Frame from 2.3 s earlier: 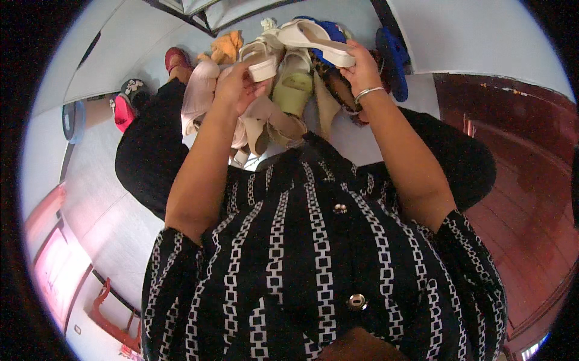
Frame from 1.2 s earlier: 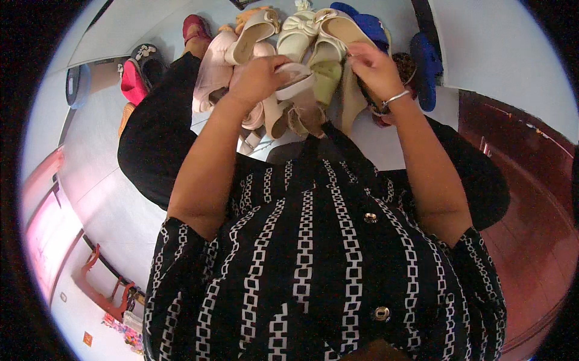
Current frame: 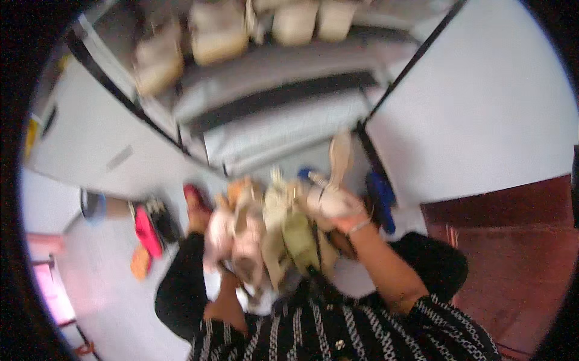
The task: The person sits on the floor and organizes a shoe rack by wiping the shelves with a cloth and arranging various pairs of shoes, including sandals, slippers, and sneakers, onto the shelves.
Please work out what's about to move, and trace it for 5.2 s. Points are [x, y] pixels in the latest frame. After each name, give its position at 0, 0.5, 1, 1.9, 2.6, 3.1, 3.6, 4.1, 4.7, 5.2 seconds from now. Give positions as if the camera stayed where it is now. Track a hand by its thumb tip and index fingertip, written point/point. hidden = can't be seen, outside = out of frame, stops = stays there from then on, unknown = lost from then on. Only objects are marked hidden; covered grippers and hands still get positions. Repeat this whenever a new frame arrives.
beige closed-heel ankle-strap sandal: [333, 179] [358, 160] [351, 131] [315, 181] [317, 246] [317, 248] [317, 252] stops
beige closed-heel ankle-strap sandal: [242, 278] [224, 237] [245, 211] [290, 275] stops
left hand: [244, 268]/[239, 265] [224, 250]/[224, 243] [229, 187]/[260, 178] [250, 193]/[253, 173] [304, 230]/[305, 231] [306, 235]/[310, 234] [312, 244]/[316, 245] [311, 243]/[312, 242] [311, 243]/[311, 243] [315, 245]/[312, 247]
right hand: [340, 180]/[319, 176] [350, 159]/[330, 153] [357, 142]/[341, 136] [324, 177]/[324, 173] [335, 227]/[341, 224] [327, 236]/[325, 228] [319, 239]/[317, 231] [320, 241]/[317, 233] [321, 244]/[316, 234] [318, 245]/[315, 237]

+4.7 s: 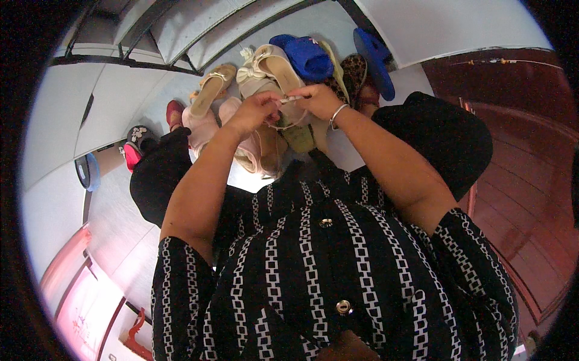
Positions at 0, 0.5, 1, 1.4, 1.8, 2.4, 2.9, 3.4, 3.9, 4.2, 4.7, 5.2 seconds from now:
beige closed-heel ankle-strap sandal: [284, 106] [283, 107] [281, 106] [283, 104] [283, 103] [266, 113] [266, 113] hidden hidden hidden hidden hidden
beige closed-heel ankle-strap sandal: [271, 152] [271, 152] [271, 152] [271, 152] [267, 133] [264, 138] [143, 74] [201, 119] [224, 128] [247, 144] [241, 161] [248, 161]
left hand: [280, 103]/[283, 105] [285, 105]/[284, 108] [279, 103]/[280, 108] [272, 99]/[273, 104] [267, 162]/[270, 156] [268, 149]/[271, 151] [148, 122]/[165, 113] [172, 121]/[189, 106] [230, 112]/[235, 111] [250, 116]/[246, 113] [259, 139]/[261, 137] [270, 147]/[272, 145]
right hand: [295, 104]/[289, 96] [291, 106]/[288, 100] [291, 108]/[287, 101] [300, 100]/[296, 93] [296, 102]/[292, 97] [270, 171]/[272, 156] [221, 63]/[201, 54] [250, 135]/[239, 106] [237, 115]/[248, 99] [255, 109]/[259, 111] [255, 126]/[262, 130] [261, 117]/[266, 115]

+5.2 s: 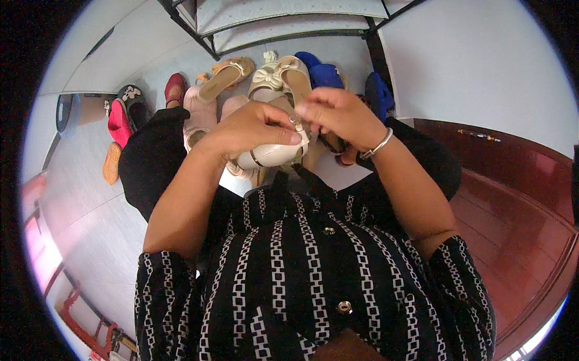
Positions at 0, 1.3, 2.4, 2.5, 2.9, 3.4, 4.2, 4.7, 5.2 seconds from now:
beige closed-heel ankle-strap sandal: [294, 110] [294, 110] [294, 110] [294, 110] [294, 110] [294, 110] [294, 110] [289, 112] [299, 97]
beige closed-heel ankle-strap sandal: [274, 147] [272, 104] [277, 127] [276, 128] [277, 128] [287, 126] [264, 107] [252, 110] [244, 100]
left hand: [297, 140]/[294, 139] [268, 82]/[267, 104] [273, 88]/[275, 91] [273, 87]/[275, 91] [280, 90]/[281, 94] [270, 91]/[279, 85] [262, 133]/[266, 128] [255, 133]/[258, 129] [256, 140]/[255, 119]
right hand: [300, 109]/[301, 109] [326, 76]/[304, 81] [298, 105]/[292, 101] [298, 105]/[292, 102] [291, 102]/[291, 101] [319, 69]/[314, 68] [268, 143]/[272, 138] [307, 146]/[316, 119] [302, 127]/[314, 107]

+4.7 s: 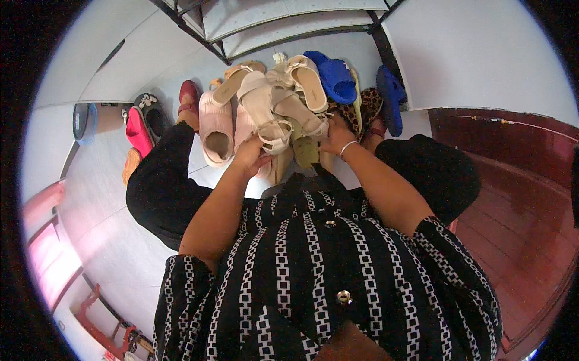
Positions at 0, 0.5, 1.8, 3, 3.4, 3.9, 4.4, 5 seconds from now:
beige closed-heel ankle-strap sandal: [300, 112] [303, 98] hidden hidden hidden hidden hidden hidden
beige closed-heel ankle-strap sandal: [263, 113] [254, 104] hidden hidden hidden hidden hidden hidden
left hand: [269, 134]/[272, 131] [268, 141]/[267, 120] unknown
right hand: [321, 145]/[329, 118] [313, 125]/[323, 106] unknown

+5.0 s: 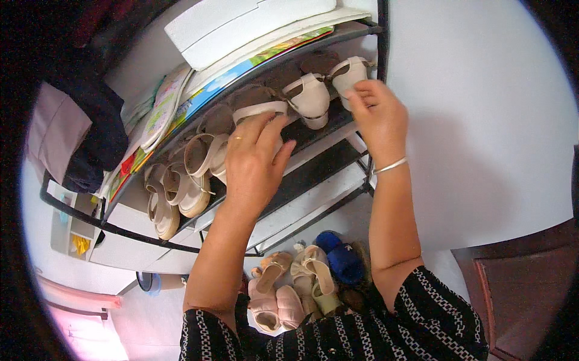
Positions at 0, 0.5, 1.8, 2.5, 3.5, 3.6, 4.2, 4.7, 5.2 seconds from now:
cream flat shoe with bow: [318, 268] [318, 268] [318, 268] [318, 268] [318, 268] [318, 268] [318, 268] [313, 261] [311, 254]
beige closed-heel ankle-strap sandal: [348, 78] [345, 78] [297, 108] stops
beige closed-heel ankle-strap sandal: [308, 97] [313, 98] [277, 121] stops
cream open-back block-heel sandal: [259, 110] [250, 126] [250, 126] [273, 125] [242, 145] stops
cream platform sandal: [162, 206] [162, 206] [162, 206] [162, 206] [162, 198] [164, 192] [166, 200] [168, 206] [168, 206]
left hand: [289, 143]/[285, 114] [305, 111]/[307, 81] [247, 211]/[241, 196] [237, 210]/[226, 190] [188, 207]/[173, 205] [188, 204]/[174, 201] [252, 268]/[249, 267] [273, 289]/[266, 282] [286, 285]/[281, 286]
right hand: [342, 103]/[358, 82] [347, 99]/[370, 71] [289, 129]/[310, 97] [277, 150]/[293, 117] [248, 218]/[243, 206] [247, 216]/[242, 206] [307, 256]/[311, 249] [325, 287]/[327, 265] [321, 280]/[321, 264]

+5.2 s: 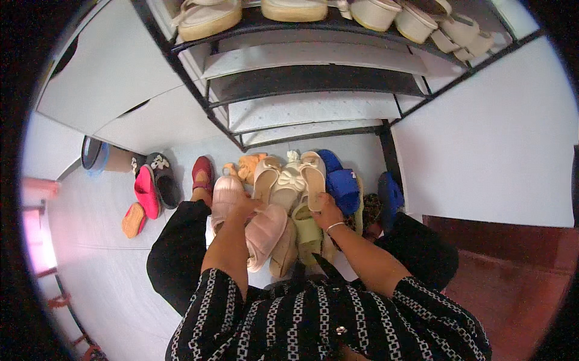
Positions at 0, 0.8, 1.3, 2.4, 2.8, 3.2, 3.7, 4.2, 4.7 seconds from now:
cream flat shoe with bow: [265, 180] [241, 91] [233, 61] [225, 48] [227, 49] [225, 50] [225, 49] hidden hidden
cream flat shoe with bow: [314, 180] [302, 91] [268, 54] [265, 52] [264, 51] [266, 55] [265, 49] hidden hidden
pink padded slipper: [264, 236] [264, 236] [264, 236] [264, 236] [264, 236] [264, 236] [264, 236] [264, 236] [272, 226]
left hand: [262, 203]/[253, 201] [236, 131]/[236, 126] [233, 78]/[221, 70] [244, 74]/[239, 56] [265, 78]/[259, 55] [264, 83]/[257, 61] [232, 81]/[240, 68] [257, 165]/[255, 154] [281, 202]/[282, 198]
right hand: [313, 214]/[321, 195] [306, 144]/[316, 116] [261, 82]/[272, 60] [312, 60]/[317, 43] [337, 60]/[336, 48] [333, 63]/[335, 49] [260, 83]/[259, 65] [317, 157]/[319, 148] [322, 197]/[321, 196]

